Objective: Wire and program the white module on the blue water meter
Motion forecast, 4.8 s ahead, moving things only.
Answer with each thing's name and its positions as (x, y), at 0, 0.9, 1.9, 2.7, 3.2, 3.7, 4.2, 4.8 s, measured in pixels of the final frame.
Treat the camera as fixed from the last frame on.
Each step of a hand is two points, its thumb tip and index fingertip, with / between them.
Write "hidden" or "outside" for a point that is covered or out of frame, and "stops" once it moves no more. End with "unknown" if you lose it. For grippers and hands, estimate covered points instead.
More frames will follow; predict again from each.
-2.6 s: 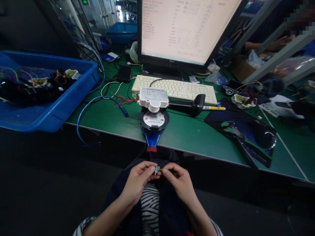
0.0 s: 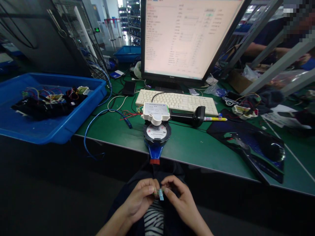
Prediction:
small blue seal with green wire: (161, 194) (162, 188) (162, 190) (160, 195) (160, 195) (160, 192) (159, 194) (159, 191)
left hand: (155, 188)/(154, 194) (153, 178)/(155, 186) (154, 184)/(154, 188) (152, 190)/(153, 196) (156, 196)/(153, 198) (153, 184)/(150, 181) (154, 193)/(150, 185) (153, 187)/(142, 186)
right hand: (166, 189)/(163, 186) (161, 191)/(161, 186) (160, 194)/(160, 187) (157, 202)/(157, 191) (157, 204)/(156, 192) (157, 200)/(156, 187) (157, 202)/(155, 189) (157, 199)/(155, 187)

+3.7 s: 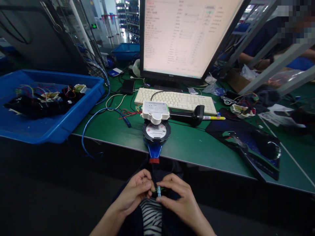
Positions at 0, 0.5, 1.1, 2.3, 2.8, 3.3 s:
small blue seal with green wire: (159, 191) (158, 193) (158, 190) (177, 137) (177, 137) hidden
left hand: (152, 183)/(150, 180) (154, 192)/(150, 184) (153, 186)/(142, 186) unknown
right hand: (157, 199)/(156, 186) (156, 201)/(155, 188) (156, 198)/(155, 186) (220, 145)/(225, 136) (202, 136)/(206, 126) (160, 123)/(162, 104)

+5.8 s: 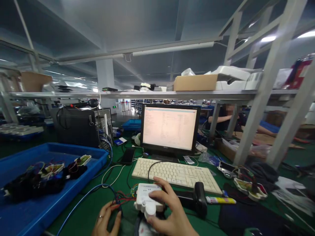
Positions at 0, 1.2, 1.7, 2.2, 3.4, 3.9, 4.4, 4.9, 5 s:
blue water meter with white module: (149, 215) (149, 215) (149, 215) (149, 215) (149, 215) (149, 215) (152, 231) (153, 235) (153, 235)
blue programming cable with plug: (119, 203) (118, 205) (119, 205) (119, 205) (120, 205) (118, 204) (112, 192) (135, 168) (140, 169)
left hand: (119, 214)/(118, 208) (120, 213)/(119, 209) (120, 213)/(119, 209) (120, 213)/(119, 210) (121, 214)/(120, 211) (120, 207)/(115, 204) (116, 195)/(112, 190) (137, 173)/(133, 162) (141, 174)/(138, 163)
right hand: (154, 219)/(150, 199) (154, 218)/(150, 199) (155, 218)/(151, 199) (155, 218)/(152, 199) (154, 218)/(152, 199) (154, 217)/(152, 194) (154, 215)/(154, 187) (154, 216)/(154, 190) (153, 216)/(154, 190)

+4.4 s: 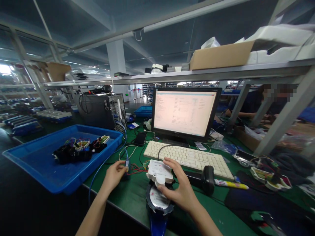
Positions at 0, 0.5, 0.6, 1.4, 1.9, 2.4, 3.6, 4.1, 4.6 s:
blue programming cable with plug: (127, 164) (146, 146) (151, 147) (157, 153) (158, 153) (158, 154) (156, 156) stops
black computer mouse: (305, 220) (305, 220) (305, 220) (305, 220) (305, 220) (305, 220) (305, 220) outside outside
left hand: (130, 166)/(127, 163) (148, 150)/(144, 142) (151, 152)/(149, 142) (157, 159)/(158, 146) (157, 158)/(158, 146) (158, 158)/(159, 146) (154, 162)/(156, 150) stops
right hand: (162, 185)/(163, 163) (162, 185)/(163, 165) (162, 185)/(163, 165) (160, 184)/(162, 165) (161, 185)/(162, 165) (161, 185)/(162, 165) (298, 213)/(299, 199) unknown

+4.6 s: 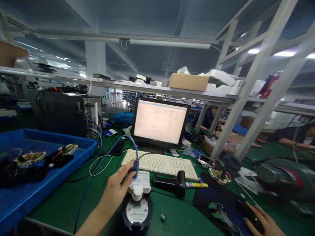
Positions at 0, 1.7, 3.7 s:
right hand: (248, 216)/(246, 203) (247, 217)/(245, 206) (241, 209)/(243, 194)

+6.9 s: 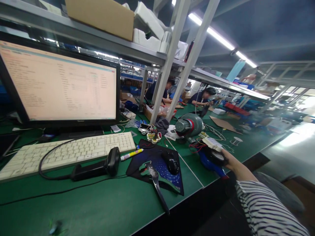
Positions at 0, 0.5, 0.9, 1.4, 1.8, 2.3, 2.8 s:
small blue seal with green wire: (55, 228) (55, 228) (55, 228) (55, 228) (53, 206) (51, 182) (55, 183)
blue water meter with white module: (212, 157) (206, 162) (206, 162) (206, 162) hidden hidden hidden
right hand: (217, 142)/(214, 142) (212, 142)/(216, 132) (110, 175)/(97, 172) (71, 213)/(64, 210) outside/(45, 235) (55, 183)/(70, 169) (59, 184)/(71, 172)

